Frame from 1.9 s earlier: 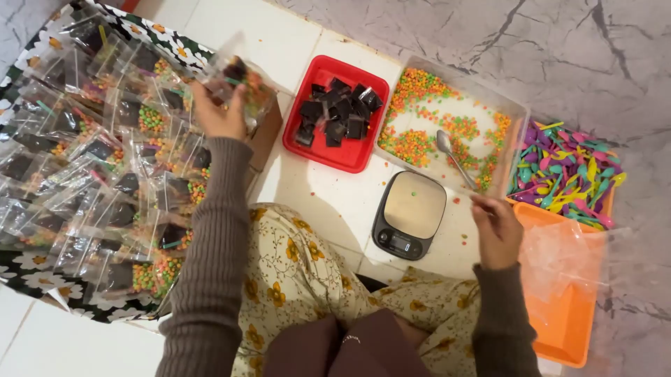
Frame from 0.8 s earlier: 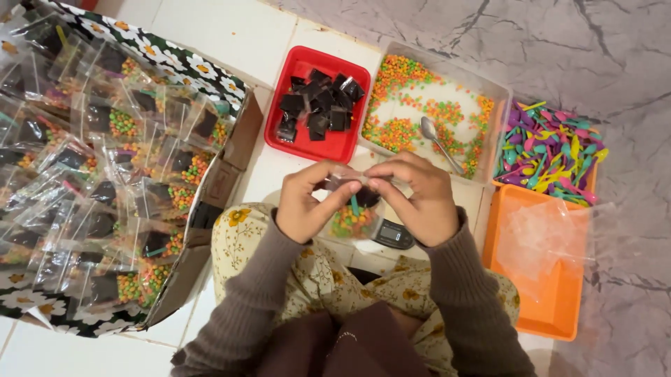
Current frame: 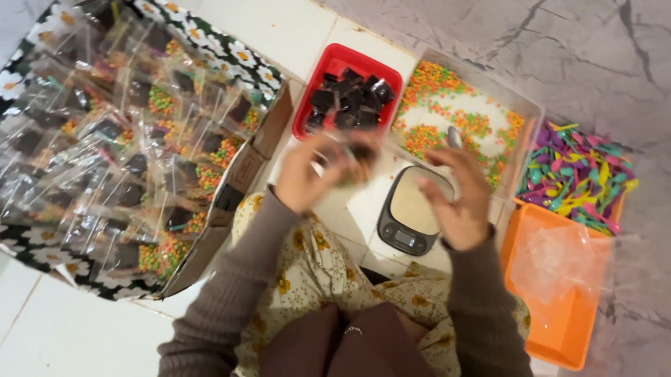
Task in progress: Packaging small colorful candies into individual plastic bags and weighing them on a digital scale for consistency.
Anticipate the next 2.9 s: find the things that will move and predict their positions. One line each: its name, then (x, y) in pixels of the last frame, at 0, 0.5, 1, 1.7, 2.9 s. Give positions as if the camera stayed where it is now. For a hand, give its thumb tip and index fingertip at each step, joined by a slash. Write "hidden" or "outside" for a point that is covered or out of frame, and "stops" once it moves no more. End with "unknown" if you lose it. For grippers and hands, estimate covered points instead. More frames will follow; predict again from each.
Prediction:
filled clear candy bag: (348, 159) (251, 99) (245, 103) (246, 110) hidden
left hand: (353, 158)/(346, 147) (252, 116)/(248, 75) (249, 127)/(246, 94) (252, 129)/(236, 132) outside
right hand: (419, 175)/(427, 153) (474, 233)/(473, 227) (463, 232)/(461, 227) (474, 248)/(473, 241) outside

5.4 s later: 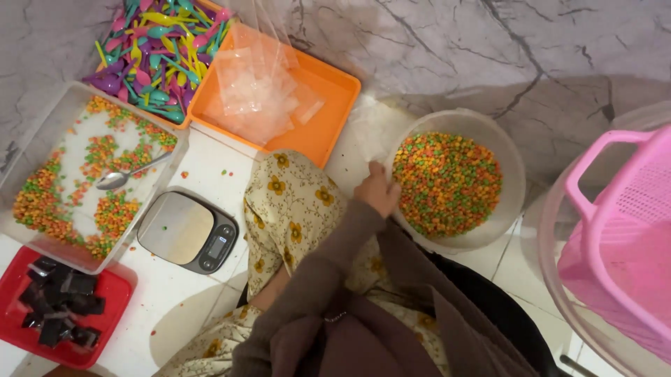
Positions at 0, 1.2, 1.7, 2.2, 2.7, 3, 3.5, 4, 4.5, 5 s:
translucent round candy bucket: (455, 180) (99, 133) outside outside outside outside outside outside outside outside
empty clear plastic bag: (372, 126) (372, 126) (374, 137) (191, 35) hidden hidden hidden hidden hidden hidden
left hand: (397, 186)/(380, 170) (103, 249)/(54, 236) outside outside outside outside outside (2, 196)/outside (10, 193)/outside (16, 184)/outside

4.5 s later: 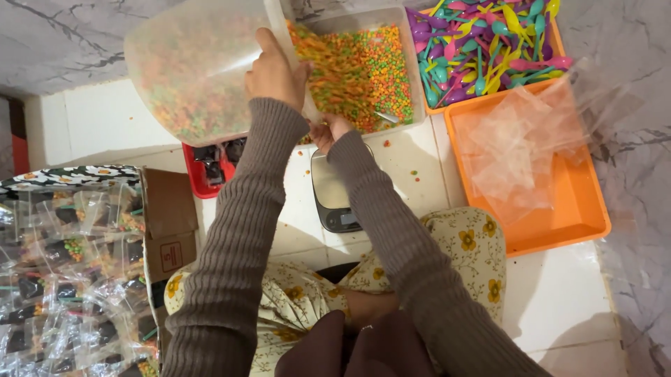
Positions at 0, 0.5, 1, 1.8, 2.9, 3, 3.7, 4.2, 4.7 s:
translucent round candy bucket: (218, 65) (217, 60) (215, 57) (221, 67) (81, 68) (63, 82) (97, 104) (119, 110) (119, 110)
left hand: (305, 64)/(269, 42) (313, 61)/(280, 35) (319, 61)/(285, 36) (270, 60)/(230, 50) (35, 96)/(35, 99) (18, 114)/(24, 113) (75, 113)/(76, 107) (200, 167)/(204, 162) (366, 233)/(366, 226)
right hand: (323, 115)/(315, 118) (324, 114)/(322, 115) (324, 117)/(326, 119) (323, 102)/(320, 104) (394, 105)/(393, 93) (402, 115)/(400, 109) (486, 142)/(482, 133) (501, 177)/(533, 163) (518, 179)/(522, 177)

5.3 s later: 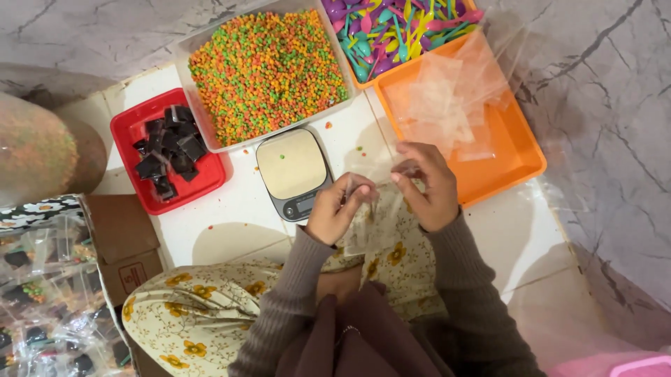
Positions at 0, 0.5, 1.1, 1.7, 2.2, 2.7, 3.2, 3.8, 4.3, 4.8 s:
small clear plastic bag: (372, 199) (350, 192) (352, 201) (338, 209) (328, 204) (332, 234) (343, 195) (296, 197) (303, 210) (296, 205)
small teal plastic spoon: hidden hidden hidden hidden hidden hidden hidden hidden (369, 40) (394, 45)
left hand: (365, 188)/(373, 188) (374, 214)/(328, 163) (364, 223)/(335, 158) (353, 223)/(328, 164) (355, 223)/(332, 172) (340, 197)/(340, 194) (356, 214)/(335, 168) (304, 198)/(280, 164) (286, 205)/(298, 181) (317, 218)/(285, 172)
right hand: (392, 172)/(396, 150) (363, 182)/(364, 171) (358, 184)/(353, 185) (349, 196)/(346, 191) (343, 201)/(342, 195) (351, 202)/(349, 195) (358, 192)/(359, 185) (375, 74)/(368, 55) (369, 62)/(362, 55) (417, 60)/(412, 50)

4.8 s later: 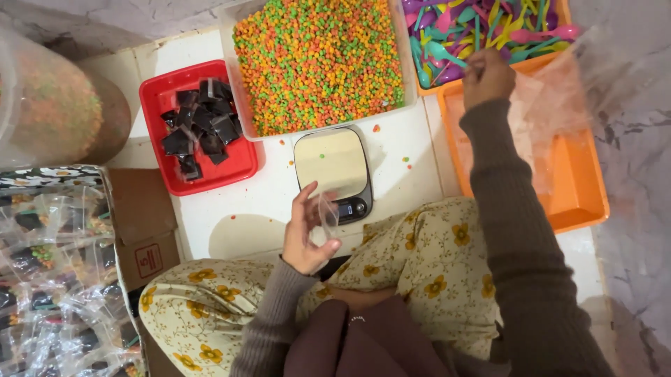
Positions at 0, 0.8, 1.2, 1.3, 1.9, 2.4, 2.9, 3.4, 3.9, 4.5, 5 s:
small clear plastic bag: (322, 222) (342, 281) (346, 288) (345, 281) (285, 234) (279, 232) (284, 230) (282, 208) (283, 121) (294, 91) (282, 85)
metal spoon: hidden hidden hidden hidden hidden hidden hidden (359, 68) (364, 65) (347, 62) (330, 39)
left hand: (343, 241)/(313, 184) (355, 293)/(360, 273) (358, 312)/(355, 278) (359, 308)/(357, 273) (299, 252)/(291, 218) (293, 251)/(285, 213) (297, 251)/(290, 211) (302, 224)/(283, 177) (299, 141)/(272, 98) (305, 109)/(281, 66) (297, 99)/(266, 60)
right hand: (471, 74)/(468, 63) (352, 277)/(349, 286) (355, 287)/(344, 292) (359, 287)/(344, 289) (377, 116)/(375, 112) (360, 93)/(359, 90) (381, 112)/(390, 100) (373, 59)/(370, 59) (395, 56)/(388, 54) (381, 42)/(371, 42) (356, 19)/(350, 21)

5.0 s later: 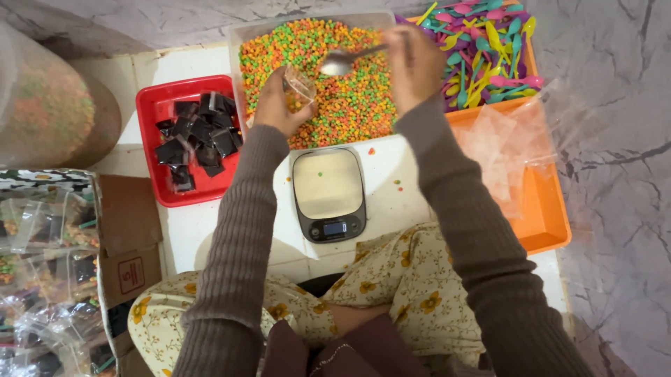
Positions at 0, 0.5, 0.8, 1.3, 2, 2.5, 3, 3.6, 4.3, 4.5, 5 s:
small clear plastic bag: (297, 92) (287, 106) (289, 110) (312, 106) (276, 84) (287, 100) (290, 104) (307, 97) (301, 94) (295, 93) (309, 111)
metal spoon: (362, 54) (368, 106) (368, 91) (354, 87) (389, 72) (360, 108) (364, 86) (332, 76) (323, 69) (360, 38) (386, 117)
left hand: (310, 108)/(285, 67) (300, 120)/(276, 82) (302, 125)/(279, 85) (319, 124)/(301, 82) (292, 92)/(271, 58) (296, 114)/(277, 75) (300, 118)/(280, 79) (316, 112)/(297, 74) (312, 101)/(296, 60) (311, 96)/(286, 56) (324, 118)/(304, 77)
right hand: (390, 40)/(382, 41) (395, 104)/(390, 101) (402, 86)/(396, 84) (384, 69)/(374, 69) (421, 63)/(414, 62) (387, 106)/(382, 103) (395, 78)/(389, 76) (346, 63)/(339, 63) (341, 57)/(334, 55) (398, 30)/(392, 27) (408, 130)/(410, 124)

